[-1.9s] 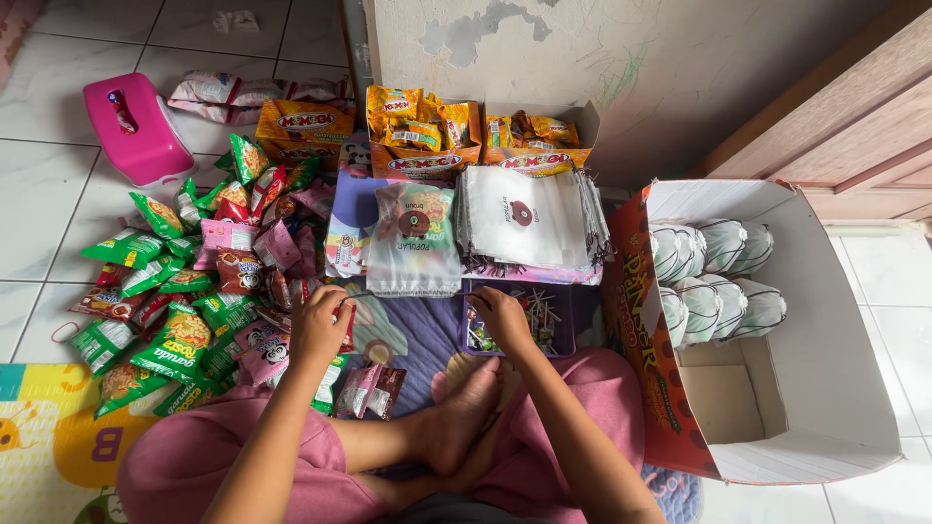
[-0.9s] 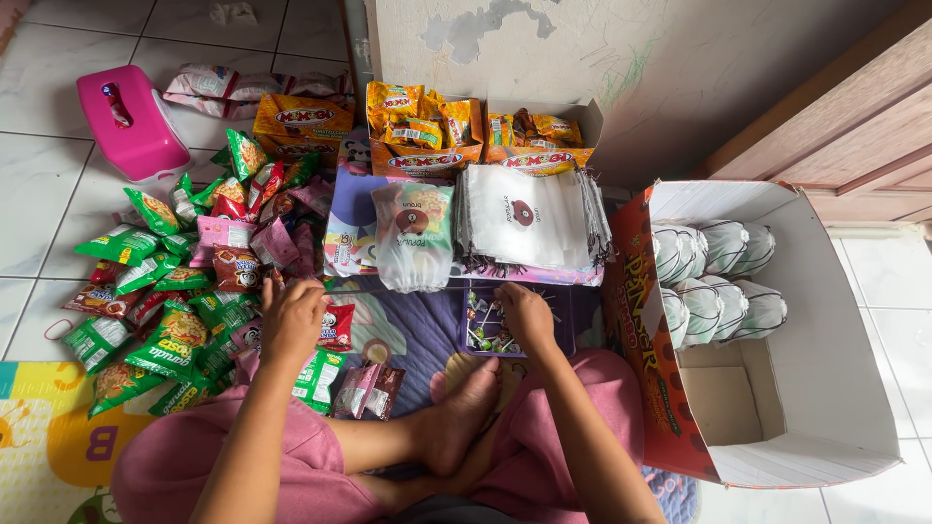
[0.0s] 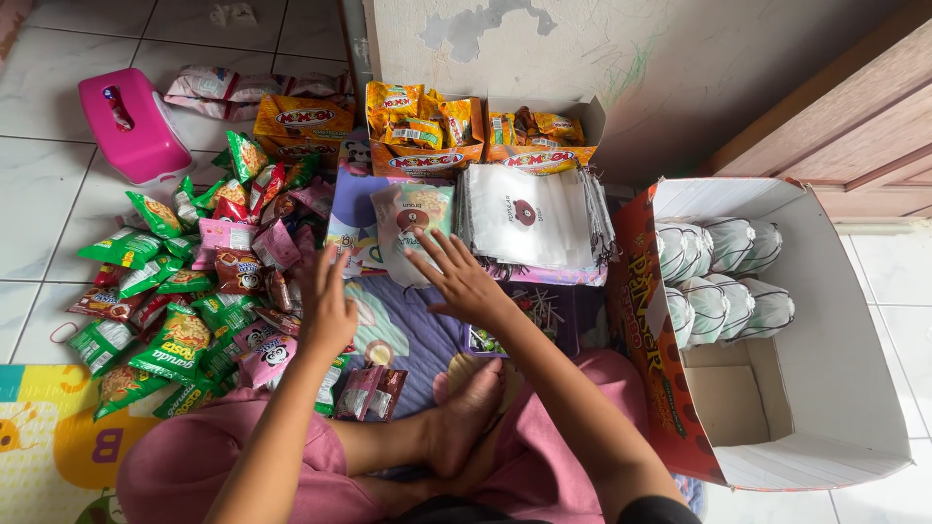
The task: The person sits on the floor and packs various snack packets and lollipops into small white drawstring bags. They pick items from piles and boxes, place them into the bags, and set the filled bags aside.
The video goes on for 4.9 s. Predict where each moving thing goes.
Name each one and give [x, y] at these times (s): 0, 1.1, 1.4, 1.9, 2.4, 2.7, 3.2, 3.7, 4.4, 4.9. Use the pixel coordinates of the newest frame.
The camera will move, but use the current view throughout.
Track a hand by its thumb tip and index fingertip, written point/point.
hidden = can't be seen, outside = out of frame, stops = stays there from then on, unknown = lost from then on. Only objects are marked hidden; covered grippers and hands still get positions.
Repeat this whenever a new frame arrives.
snack-filled white drawstring bag: [412, 230] [413, 224] [410, 242] [777, 303] [822, 340] [801, 309] [793, 291] [785, 303] stops
left hand: [344, 299]/[346, 253] [372, 292]/[393, 246] [359, 282]/[363, 246] [363, 285]/[376, 253] [368, 288]/[382, 257] [374, 291]/[387, 256] [373, 294]/[382, 258] [368, 291]/[380, 259] [366, 299]/[374, 266] [363, 298]/[371, 266]
right hand: [430, 314]/[408, 252] [422, 283]/[397, 248] [420, 250]/[413, 236] [804, 302]/[783, 312] [843, 332]/[831, 342] [810, 300]/[804, 316] [796, 284]/[796, 300] [798, 255]/[799, 231] [469, 249]/[479, 227] [451, 241]/[443, 240]

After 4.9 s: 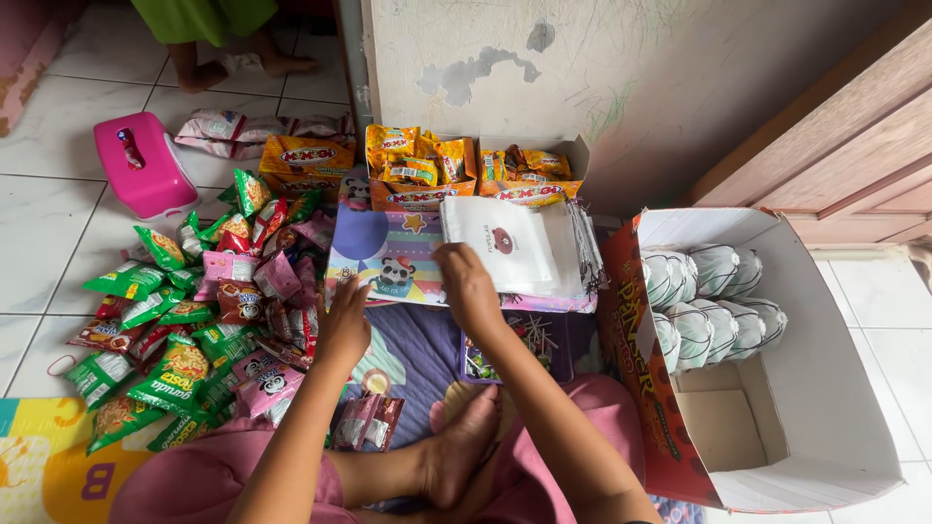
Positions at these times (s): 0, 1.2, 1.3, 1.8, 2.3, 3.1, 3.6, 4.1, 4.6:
empty white bear-print drawstring bag: [497, 242] [392, 271] [397, 268] [405, 254] stops
pink Hello Panda packet: [357, 421] [357, 421] [357, 421] [357, 421] [357, 421] [367, 415] [386, 388] [417, 380] [441, 364]
left hand: [360, 319]/[369, 288] [358, 321]/[360, 306] [355, 321]/[359, 310] [342, 313]/[365, 285] [326, 327]/[337, 292] [387, 403]/[373, 386] [381, 373]/[379, 366] [383, 352]/[397, 364] [411, 363]/[409, 384]
right hand: [444, 261]/[437, 260] [420, 310]/[406, 303] [433, 306]/[420, 299] [419, 311]/[425, 289] [419, 335]/[409, 310] [444, 399]/[427, 390] [430, 369]/[422, 359] [450, 356]/[451, 368] [479, 341]/[468, 350]

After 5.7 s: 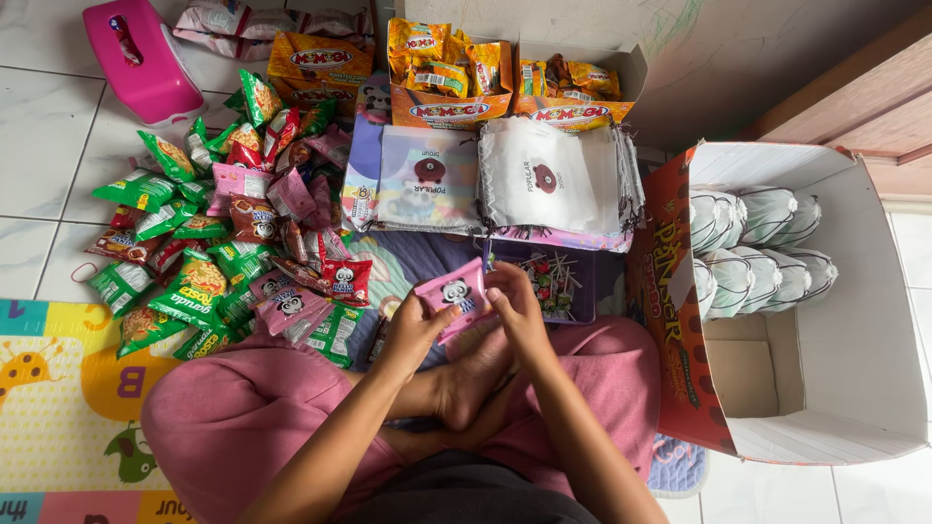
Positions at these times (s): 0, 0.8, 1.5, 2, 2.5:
pink Hello Panda packet: [454, 298] [477, 305] [569, 138] [574, 126] [572, 124]
left hand: [459, 309]/[445, 287] [472, 307]/[473, 297] [412, 328]/[417, 303] [352, 314]/[356, 296] [252, 273]/[233, 251]
right hand: [487, 292]/[492, 270] [485, 307]/[493, 298] [577, 137]/[588, 142] [578, 126]/[602, 113] [598, 222]/[598, 202]

